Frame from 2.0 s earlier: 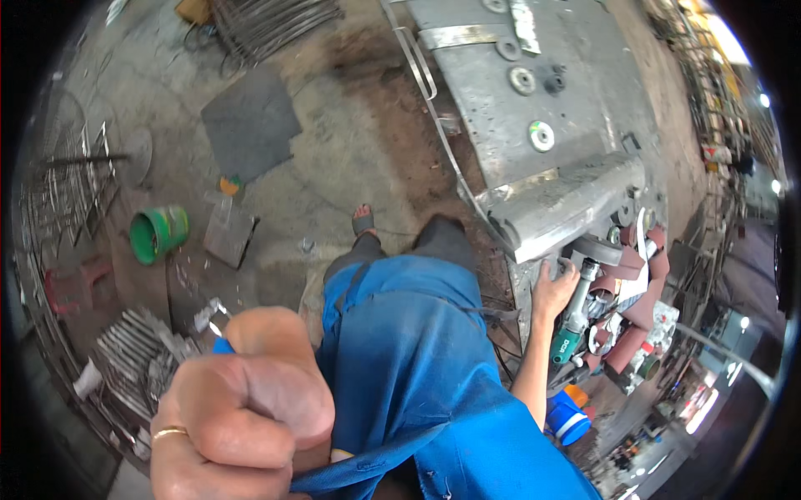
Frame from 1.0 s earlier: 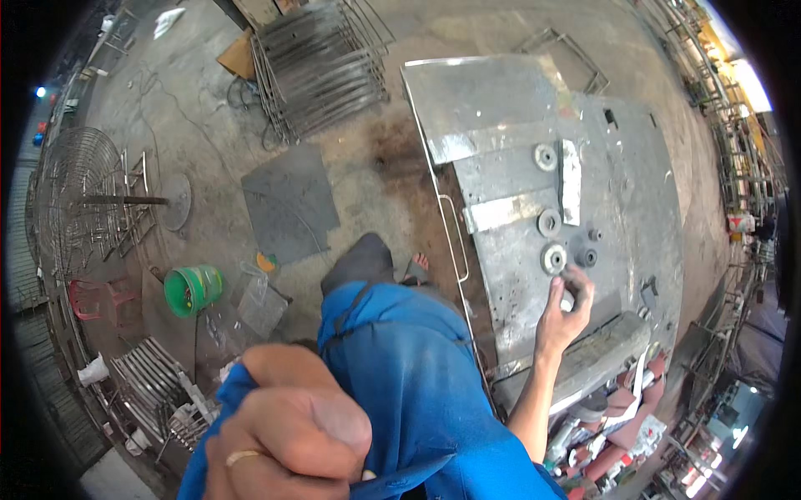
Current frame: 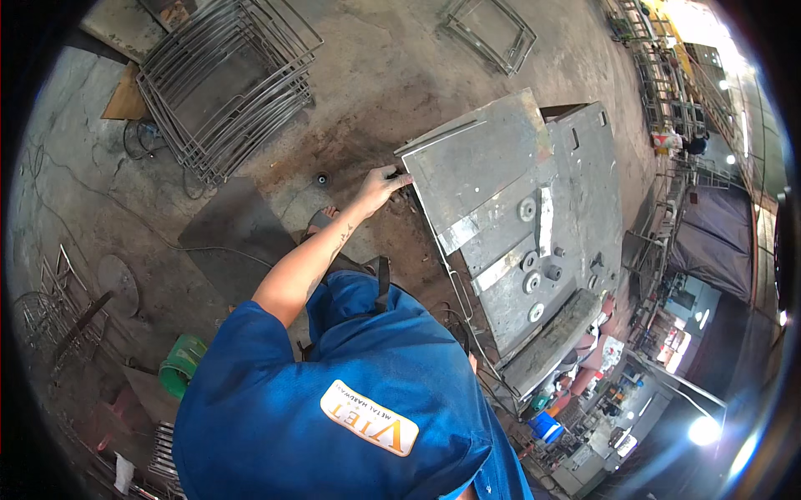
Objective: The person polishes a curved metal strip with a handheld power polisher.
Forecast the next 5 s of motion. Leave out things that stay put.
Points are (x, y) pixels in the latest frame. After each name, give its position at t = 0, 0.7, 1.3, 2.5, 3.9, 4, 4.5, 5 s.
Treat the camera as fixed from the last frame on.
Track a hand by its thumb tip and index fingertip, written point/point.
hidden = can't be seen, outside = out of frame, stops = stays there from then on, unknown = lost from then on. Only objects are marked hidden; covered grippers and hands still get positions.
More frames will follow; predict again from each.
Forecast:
left hand: (412, 173)/(409, 179) (408, 181)/(402, 188) (405, 209)/(397, 192) (401, 167)/(392, 179) (286, 200)/(285, 200) (288, 200)/(288, 199) (304, 214)/(297, 214) (302, 215)/(295, 214)
right hand: (454, 341)/(460, 339) (431, 353)/(435, 352) (422, 350)/(426, 349) (402, 355)/(400, 354) (379, 343)/(381, 344) (377, 341)/(378, 343) (373, 347)/(372, 350) (373, 354)/(372, 355)

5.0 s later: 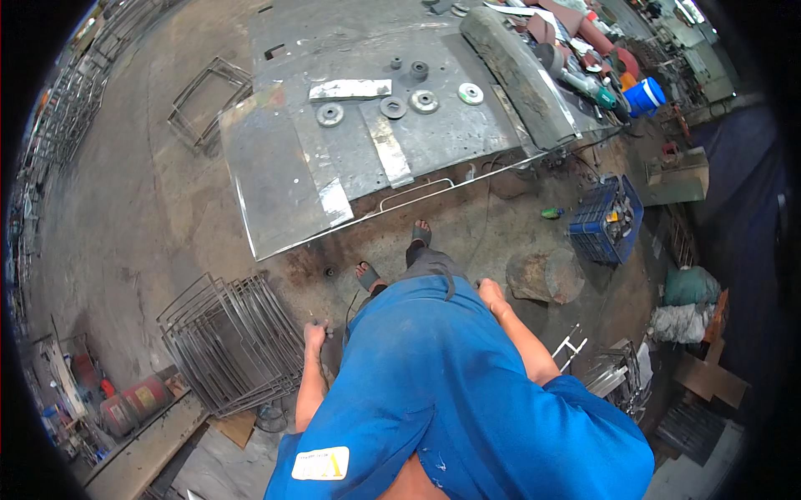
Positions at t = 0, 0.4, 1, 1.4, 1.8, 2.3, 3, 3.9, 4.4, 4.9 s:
left hand: (327, 318)/(327, 323) (330, 319)/(328, 324) (373, 303)/(366, 307) (406, 251)/(403, 254) (412, 251)/(404, 250) (413, 241)/(406, 245) (409, 257)/(402, 260) (469, 189)/(469, 173) (462, 196)/(460, 182) (467, 197)/(465, 176)
right hand: (473, 287)/(478, 286) (475, 290)/(483, 292) (511, 276)/(522, 282) (553, 279)/(557, 290) (537, 305)/(543, 318) (544, 293)/(549, 306) (533, 291)/(537, 299) (526, 310)/(525, 315) (523, 304)/(523, 308) (503, 302)/(504, 305)

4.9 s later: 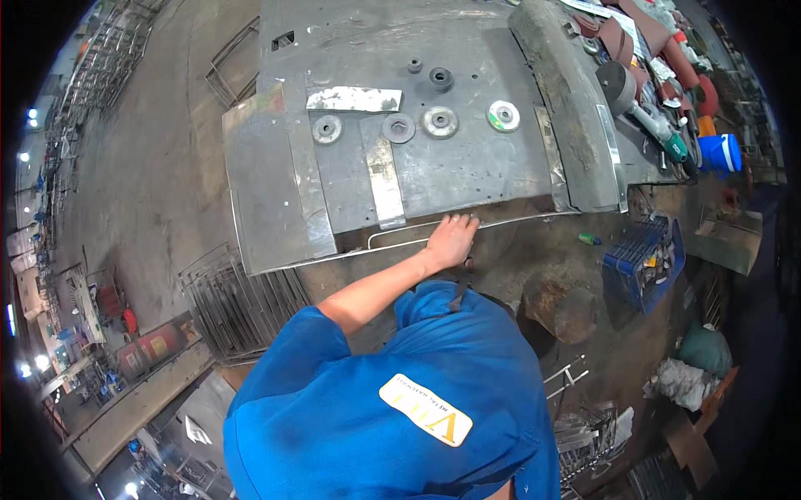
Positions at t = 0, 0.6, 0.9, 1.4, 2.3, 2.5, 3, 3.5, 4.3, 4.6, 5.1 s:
left hand: (467, 241)/(471, 217) (454, 228)/(455, 216) (445, 206)/(441, 198) (440, 205)/(437, 198) (436, 204)/(434, 199) (435, 201)/(433, 195) (432, 198)/(429, 191) (564, 237)/(568, 220) (656, 179)/(647, 167) (637, 123)/(618, 127) (621, 92)/(618, 97)
right hand: (492, 340)/(494, 342) (517, 337)/(519, 339) (516, 338)/(517, 341) (515, 339)/(515, 341) (510, 335)/(510, 334) (509, 328)/(508, 327) (523, 315)/(521, 315) (537, 325)/(537, 326) (612, 276)/(612, 279) (664, 213)/(667, 209) (672, 162)/(672, 149)

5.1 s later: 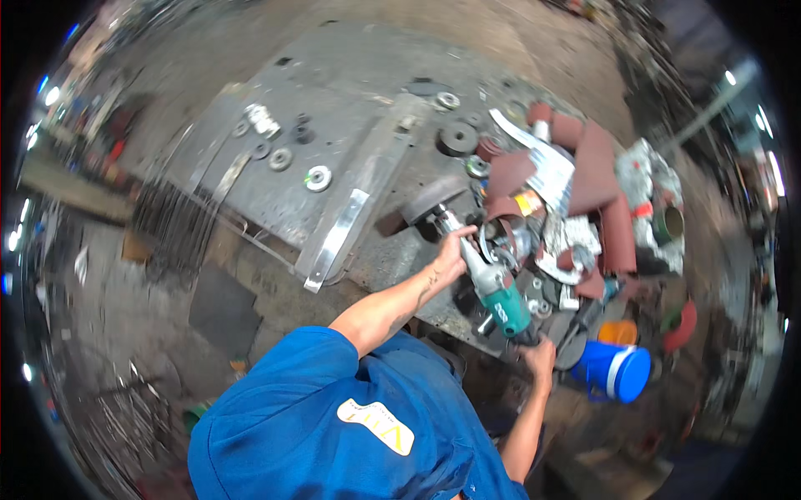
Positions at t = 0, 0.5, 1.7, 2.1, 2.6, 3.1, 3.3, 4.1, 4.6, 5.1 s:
green and silver power polisher: (489, 280) (399, 258) (287, 124) (309, 182) (436, 297) (467, 243) (455, 276) (445, 300) (462, 260) (446, 303)
left hand: (475, 228)/(469, 233) (346, 196)/(340, 203) (275, 110)/(274, 114) (236, 154)/(258, 146) (343, 264)/(348, 259) (391, 194)/(391, 198) (373, 233)/(374, 235) (354, 269)/(355, 272) (385, 212)/(384, 217) (362, 259)/(365, 263)
right hand: (521, 350)/(535, 338) (476, 334)/(486, 314) (341, 151)/(353, 151) (421, 270)/(428, 257) (501, 335)/(509, 344) (525, 281)/(527, 296) (515, 313)/(521, 324) (506, 336)/(515, 349) (521, 297)/(525, 308) (510, 335)/(514, 346)

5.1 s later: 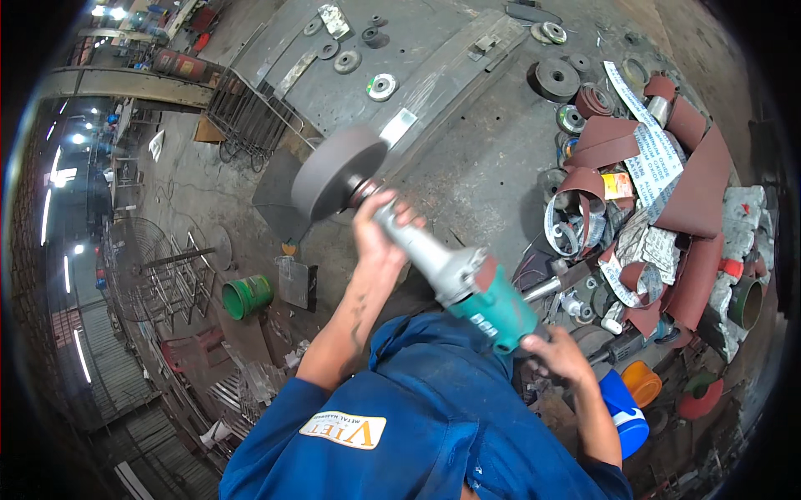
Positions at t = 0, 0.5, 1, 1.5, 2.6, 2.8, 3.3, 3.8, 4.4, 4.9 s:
green and silver power polisher: (459, 278) (430, 299) (427, 300) (440, 291) (462, 268) (437, 294) (458, 278) (432, 301) (463, 274) (440, 297)
left hand: (386, 193)/(390, 197) (354, 228)/(358, 231) (352, 228)/(356, 231) (368, 215)/(374, 215) (397, 178)/(400, 182) (366, 215)/(372, 215) (390, 192)/(393, 196) (356, 228)/(361, 229) (397, 184)/(398, 187) (365, 218)/(370, 219)
right hand: (524, 337)/(528, 346) (497, 353)/(507, 362) (491, 357)/(502, 363) (501, 351)/(511, 355) (522, 335)/(526, 343) (497, 353)/(509, 354) (516, 344)/(521, 350) (492, 360)/(503, 368) (521, 340)/(524, 347) (500, 355)/(508, 359)

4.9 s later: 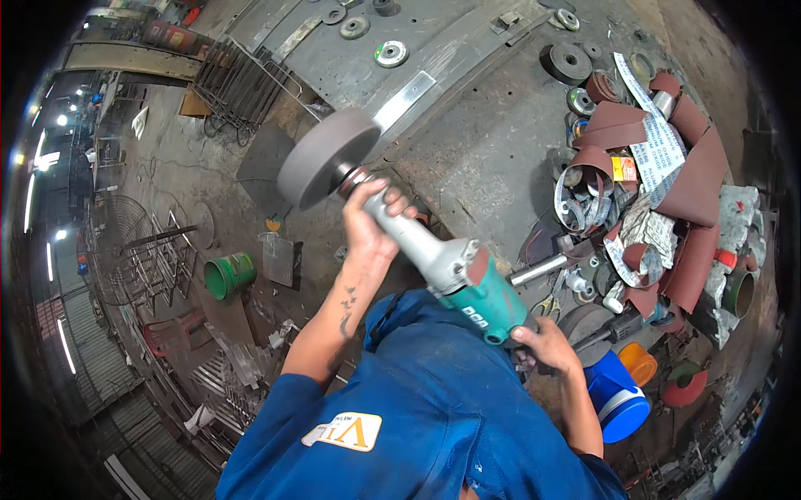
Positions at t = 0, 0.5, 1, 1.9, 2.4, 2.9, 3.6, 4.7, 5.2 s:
green and silver power polisher: (454, 267) (440, 275) (436, 268) (468, 252) (494, 227) (526, 197) (538, 180) (445, 270) (525, 200)
left hand: (379, 180)/(383, 183) (362, 195)/(364, 198) (358, 190)/(362, 190) (393, 166)/(397, 167) (425, 132)/(424, 135) (463, 96)/(458, 103) (472, 82)/(467, 89) (367, 193)/(368, 199) (463, 98)/(459, 105)
right hand: (512, 329)/(517, 334) (498, 336)/(505, 342) (498, 330)/(505, 340) (526, 315)/(526, 324) (553, 291)/(551, 303) (583, 266)/(571, 286) (592, 250)/(582, 271) (513, 328)/(521, 341) (582, 270)/(571, 285)

